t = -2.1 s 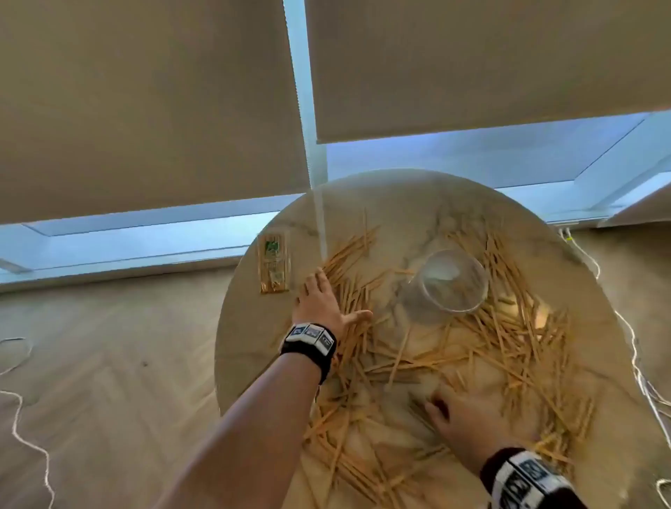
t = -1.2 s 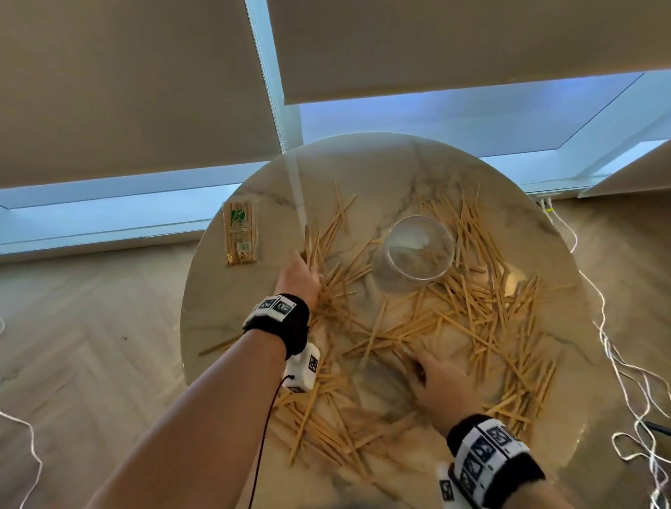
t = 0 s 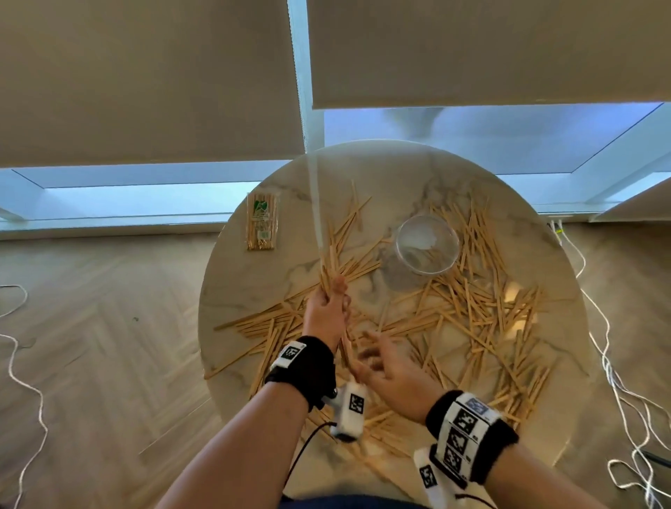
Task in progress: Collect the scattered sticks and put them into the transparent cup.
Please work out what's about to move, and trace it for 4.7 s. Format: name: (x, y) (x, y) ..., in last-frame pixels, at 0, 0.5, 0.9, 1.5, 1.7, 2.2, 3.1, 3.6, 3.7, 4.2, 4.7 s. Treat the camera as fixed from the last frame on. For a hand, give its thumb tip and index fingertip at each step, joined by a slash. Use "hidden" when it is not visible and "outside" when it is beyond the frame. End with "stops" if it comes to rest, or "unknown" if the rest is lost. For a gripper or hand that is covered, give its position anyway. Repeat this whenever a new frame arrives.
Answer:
bunch of wooden sticks: (339, 313) (344, 314) (388, 358) (364, 337) (373, 336) (374, 344) (424, 242) (417, 251) stops
bunch of wooden sticks: hidden hidden hidden hidden hidden hidden hidden hidden (292, 321) (305, 305) (315, 313)
left hand: (343, 275)/(349, 292) (365, 312)/(361, 317) (412, 373)/(408, 356) (360, 305)/(353, 303) (380, 314)/(373, 311) (374, 312)/(377, 316) (452, 237)/(444, 220) (332, 331)/(323, 324) (304, 342)/(280, 321) (310, 317)/(292, 296) (310, 317)/(303, 310)
right hand: (349, 364)/(359, 330) (385, 342)/(388, 327) (397, 326)/(383, 329) (374, 376)/(383, 363) (384, 369)/(391, 374) (372, 371)/(383, 378) unknown

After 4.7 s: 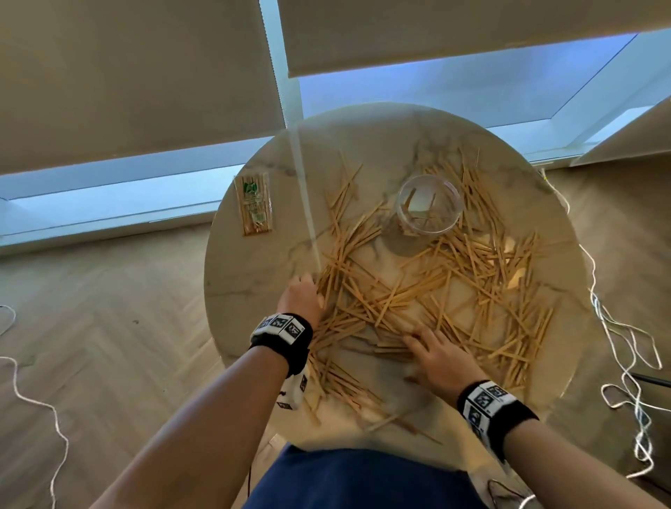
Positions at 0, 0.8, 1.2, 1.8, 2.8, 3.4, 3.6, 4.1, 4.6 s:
bunch of wooden sticks: (323, 289) (357, 298) (395, 309) (352, 307) (402, 332) (336, 316) (330, 322) (371, 310) (381, 316)
left hand: (319, 293)/(310, 287) (367, 294)/(370, 299) (399, 286)/(397, 296) (365, 300)/(366, 308) (421, 338)/(415, 322) (350, 300)/(351, 318) (339, 294)/(345, 314) (396, 267)/(383, 290) (382, 272)/(391, 292)
right hand: (414, 393)/(413, 355) (426, 308)/(428, 311) (404, 310)/(398, 308) (373, 285)/(371, 288) (403, 298)/(394, 321) (432, 305)/(421, 297) (425, 289)/(415, 285) (421, 288)/(420, 297) (394, 324)/(396, 329)

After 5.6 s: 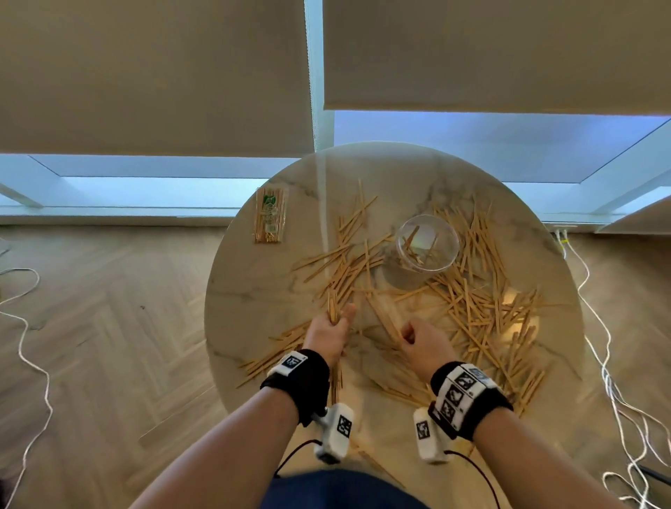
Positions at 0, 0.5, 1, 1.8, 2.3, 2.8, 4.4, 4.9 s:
bunch of wooden sticks: (334, 336) (361, 340) (382, 347) (361, 332) (371, 331) (373, 346) (433, 329) (422, 229)
left hand: (357, 302)/(347, 325) (389, 323)/(382, 337) (408, 359)/(403, 363) (360, 285)/(360, 298) (389, 303)/(387, 313) (371, 281)/(381, 310) (456, 321)/(449, 314) (443, 215)/(436, 200)
right hand: (401, 340)/(403, 339) (401, 317)/(402, 318) (396, 307)/(377, 317) (363, 392)/(379, 355) (371, 358)/(376, 367) (379, 376)/(387, 382) (415, 360)/(433, 375) unknown

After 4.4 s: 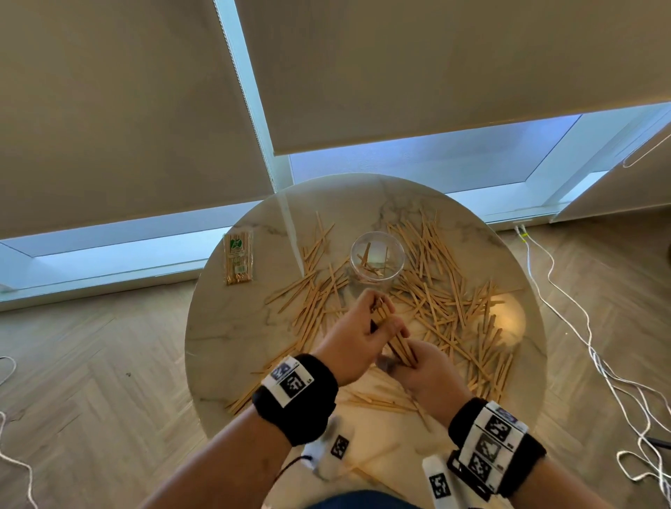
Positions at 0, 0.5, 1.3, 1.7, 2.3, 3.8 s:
bunch of wooden sticks: (394, 332) (372, 245) (368, 263) stops
bunch of wooden sticks: hidden hidden (265, 384) (285, 364) (288, 348) (316, 347)
left hand: (400, 317)/(394, 312) (380, 229)/(372, 218) (275, 397)/(243, 380) (284, 374)/(276, 364) (292, 350)/(296, 354) (333, 333)/(329, 352)

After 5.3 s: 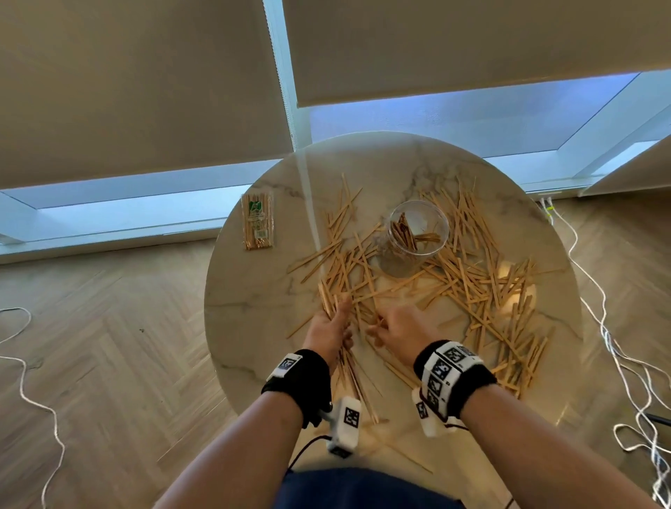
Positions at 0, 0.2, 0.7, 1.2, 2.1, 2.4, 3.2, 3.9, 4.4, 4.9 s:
bunch of wooden sticks: (338, 338) (351, 331) (352, 320) (360, 316) (367, 322) (374, 320) (381, 334) hidden hidden (415, 237)
left hand: (355, 295)/(350, 313) (355, 298)/(357, 315) (354, 298)/(361, 315) (381, 323)/(364, 335) (350, 289)/(360, 302) (378, 301)/(378, 307) (386, 295)/(371, 317) unknown
right hand: (369, 325)/(375, 332) (357, 334)/(359, 332) (359, 362)/(356, 341) (396, 314)/(399, 297) (368, 368)/(379, 350) (373, 343)/(376, 345) (376, 350)/(384, 347) unknown

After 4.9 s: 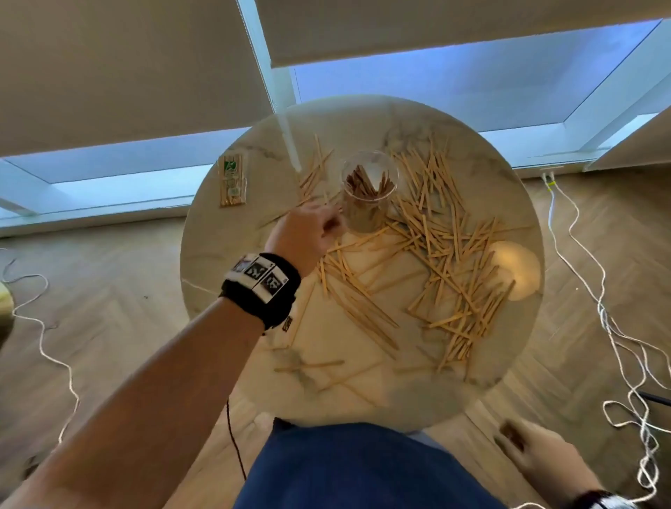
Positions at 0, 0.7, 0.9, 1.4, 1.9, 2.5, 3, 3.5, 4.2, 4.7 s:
bunch of wooden sticks: hidden (266, 324) (270, 304) (293, 279) (289, 273) (294, 283) (314, 287) (320, 293) (325, 277) (322, 272)
bunch of wooden sticks: hidden hidden hidden hidden hidden hidden hidden (456, 296) (477, 292) (421, 274)

